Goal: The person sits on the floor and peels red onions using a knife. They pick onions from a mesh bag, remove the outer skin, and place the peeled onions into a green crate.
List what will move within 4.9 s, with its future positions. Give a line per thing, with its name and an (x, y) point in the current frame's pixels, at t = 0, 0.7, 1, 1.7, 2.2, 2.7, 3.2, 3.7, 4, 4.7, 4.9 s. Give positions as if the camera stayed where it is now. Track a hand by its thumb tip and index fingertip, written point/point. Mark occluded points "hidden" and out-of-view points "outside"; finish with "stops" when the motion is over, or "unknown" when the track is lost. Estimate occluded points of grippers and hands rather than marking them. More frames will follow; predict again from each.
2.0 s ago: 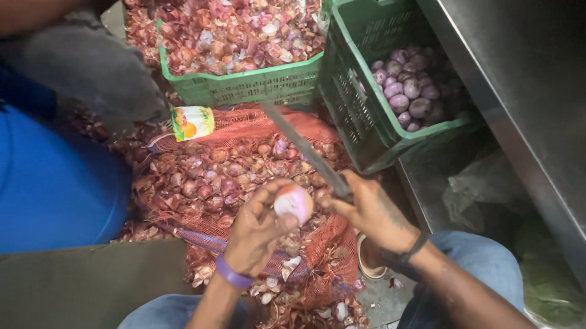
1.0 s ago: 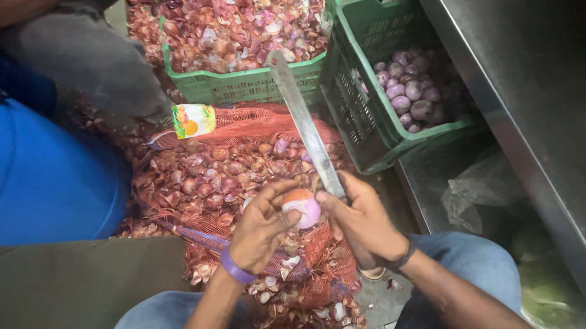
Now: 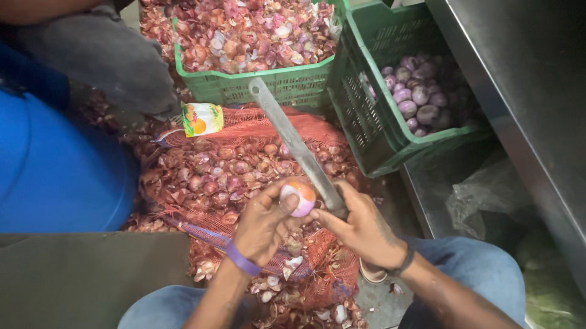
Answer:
long steel knife: (309, 164) (364, 148) (315, 166) (293, 180) (330, 157) (292, 179) (320, 164) (284, 184) (307, 168) (281, 184) (292, 179)
partly peeled red onion: (298, 198) (294, 200) (300, 205) (291, 197) (302, 213) (290, 200) (300, 206) (291, 200) (295, 202) (287, 202) (287, 205)
left hand: (291, 197)/(300, 182) (299, 209)/(292, 179) (308, 218)/(297, 188) (286, 197)/(286, 175) (298, 216)/(302, 188) (293, 210)/(293, 186) (301, 218)/(299, 189) (294, 209)/(289, 186) (295, 215)/(290, 187) (263, 185)/(295, 185) (272, 187)/(295, 195)
right hand: (317, 213)/(321, 197) (352, 180)/(359, 176) (315, 206)/(322, 199) (327, 212)/(330, 205) (331, 195)/(332, 197) (322, 209)/(330, 204) (322, 198)/(324, 197) (318, 209)/(330, 209) (323, 206)/(332, 205) (319, 213)/(326, 210) (317, 205)/(325, 204)

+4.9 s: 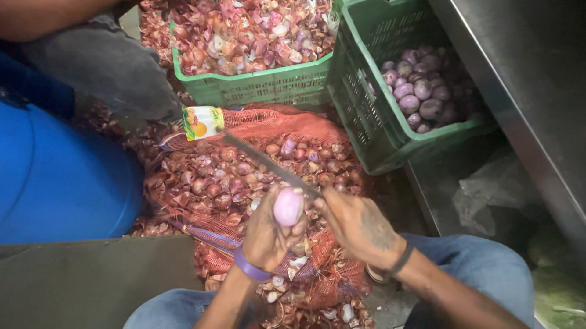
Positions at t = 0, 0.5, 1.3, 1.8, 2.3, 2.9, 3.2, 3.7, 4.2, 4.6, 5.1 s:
long steel knife: (293, 180) (322, 157) (345, 162) (360, 165) (337, 167) (323, 171) (311, 203) (306, 217) (322, 184) (320, 191) (316, 209)
partly peeled red onion: (288, 207) (296, 217) (410, 87) hidden hidden hidden hidden hidden hidden hidden hidden
large red onion: hidden hidden hidden hidden (303, 200) (278, 190) (279, 198) (265, 193) (268, 176) (280, 198) (278, 203)
left hand: (273, 188)/(297, 195) (282, 192)/(303, 202) (335, 90)/(333, 71) (315, 207)/(321, 198) (296, 179)/(312, 185) (256, 168)/(287, 174) (260, 173)/(290, 175) (245, 171)/(273, 178) (262, 175)/(262, 160) (261, 174)/(288, 176) (258, 177)/(286, 189)
right hand: (319, 206)/(327, 204) (323, 195)/(324, 191) (352, 205)/(356, 203) (380, 205)/(387, 188) (335, 204)/(342, 183) (325, 208)/(334, 196) (320, 243)/(307, 224) (319, 261)/(320, 264) (327, 215)/(339, 207) (325, 226)/(316, 211) (322, 240)/(308, 231)

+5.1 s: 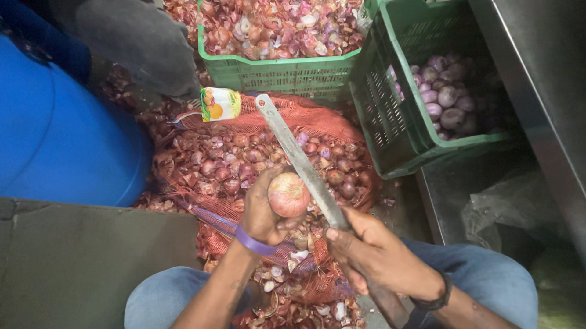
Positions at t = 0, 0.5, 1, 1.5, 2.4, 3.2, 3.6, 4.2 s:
long steel knife: (328, 206) (315, 216) (343, 165) (352, 152) (340, 158) (337, 167) (334, 161) (339, 162)
large red onion: (288, 195) (285, 181) (288, 171) (303, 176) (311, 180) (305, 187) stops
left hand: (271, 166)/(298, 182) (265, 156)/(300, 167) (277, 162)/(286, 152) (297, 181)/(307, 158) (301, 182)/(316, 167) (304, 198)/(313, 164) (314, 211)/(311, 169) (313, 206)/(310, 166)
right hand: (331, 237)/(317, 226) (318, 256)/(320, 266) (332, 209)/(337, 184) (343, 202)/(339, 187) (346, 193)/(355, 200) (340, 202)/(346, 185) (347, 187)/(355, 189) (339, 195)/(348, 184)

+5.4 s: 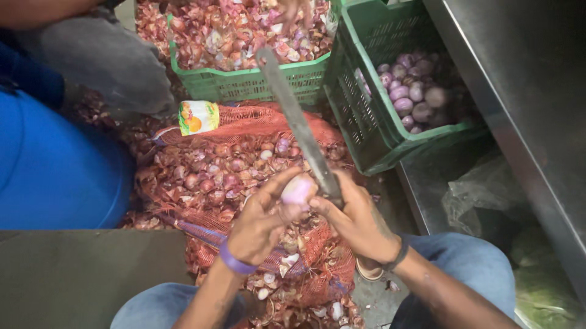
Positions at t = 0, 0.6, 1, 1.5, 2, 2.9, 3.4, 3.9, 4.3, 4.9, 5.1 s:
long steel knife: (314, 159) (322, 164) (288, 188) (307, 176) (300, 180) (286, 179) (299, 180) (336, 166) (376, 151) (349, 157) (318, 189)
large red onion: (299, 192) (303, 191) (288, 189) (291, 193) (291, 193) (289, 193) (286, 200) (390, 100) (390, 100) (390, 100) hidden
red onion: hidden hidden hidden hidden hidden hidden hidden hidden hidden (294, 188) (270, 195)
left hand: (297, 211)/(297, 170) (308, 210)/(303, 171) (309, 211)/(294, 170) (308, 215)/(295, 171) (304, 214)/(292, 175) (298, 208)/(287, 178) (288, 211)/(284, 188) (370, 65)/(371, 49) (319, 198)/(322, 192) (275, 179)/(299, 171) (247, 179)/(279, 177)
right hand: (314, 204)/(316, 180) (316, 202)/(314, 183) (324, 217)/(328, 207) (321, 202)/(322, 183) (318, 210)/(326, 204) (317, 206)/(329, 206) (316, 203)/(322, 202) (353, 205)/(357, 197) (380, 190)/(396, 179) (348, 188)/(345, 177) (324, 216)/(317, 214)

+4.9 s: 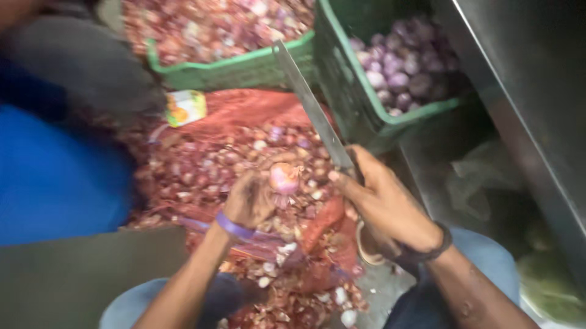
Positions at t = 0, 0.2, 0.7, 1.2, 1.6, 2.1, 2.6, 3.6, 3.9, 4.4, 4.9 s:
long steel knife: (332, 144) (302, 181) (290, 199) (295, 172) (296, 165) (279, 165) (290, 166) (276, 203) (278, 201) (296, 163) (306, 153)
red onion: (285, 178) (256, 188) (258, 186) (251, 170) (252, 174) (270, 186) (246, 185) (259, 178) (264, 172) (251, 160) (263, 168)
left hand: (263, 170)/(289, 160) (231, 173)/(264, 169) (231, 162)/(260, 160) (254, 171)/(250, 151) (264, 170)/(253, 156) (258, 169)/(271, 172) (220, 159)/(257, 169) (232, 160)/(261, 162) (242, 161)/(268, 161) (230, 163)/(238, 149) (262, 182)/(268, 151)
right hand: (332, 178)/(330, 165) (308, 209)/(304, 206) (301, 232)/(303, 241) (304, 208)/(312, 200) (308, 201)/(311, 180) (279, 211)/(289, 180) (296, 196)/(288, 194) (276, 228)/(281, 243) (281, 228)/(280, 234) (302, 201)/(310, 195) (305, 201)/(308, 195)

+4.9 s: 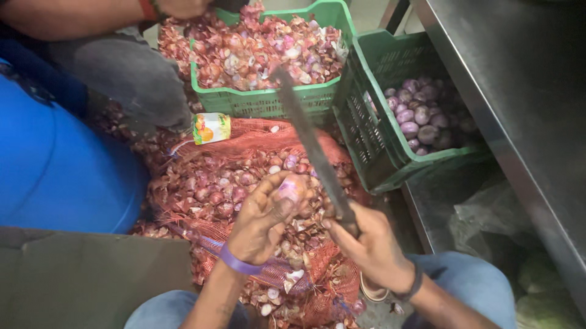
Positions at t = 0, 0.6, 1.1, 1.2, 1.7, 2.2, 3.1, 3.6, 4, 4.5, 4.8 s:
long steel knife: (330, 181) (310, 187) (327, 178) (323, 177) (338, 177) (330, 185) (340, 173) (319, 195) (319, 190) (332, 174) (330, 176)
red onion: (291, 191) (307, 203) (302, 206) (304, 207) (307, 206) (308, 208) (308, 208) (303, 201) (313, 205) (311, 208) (312, 210)
left hand: (292, 203)/(295, 176) (317, 218)/(307, 191) (297, 208)/(303, 193) (300, 213)/(305, 195) (307, 223)/(309, 190) (310, 220)/(311, 191) (316, 227)/(311, 189) (316, 220)/(307, 181) (322, 223)/(315, 184) (322, 233)/(314, 187) (324, 236)/(315, 194)
right hand: (326, 226)/(328, 221) (324, 225)/(332, 212) (336, 202)/(341, 209) (332, 205)/(338, 206) (342, 209)/(344, 197) (334, 214)/(339, 212) (339, 207)/(348, 211) (333, 230)/(333, 220) (334, 226)/(336, 217) (331, 220)/(329, 207) (332, 214)/(335, 210)

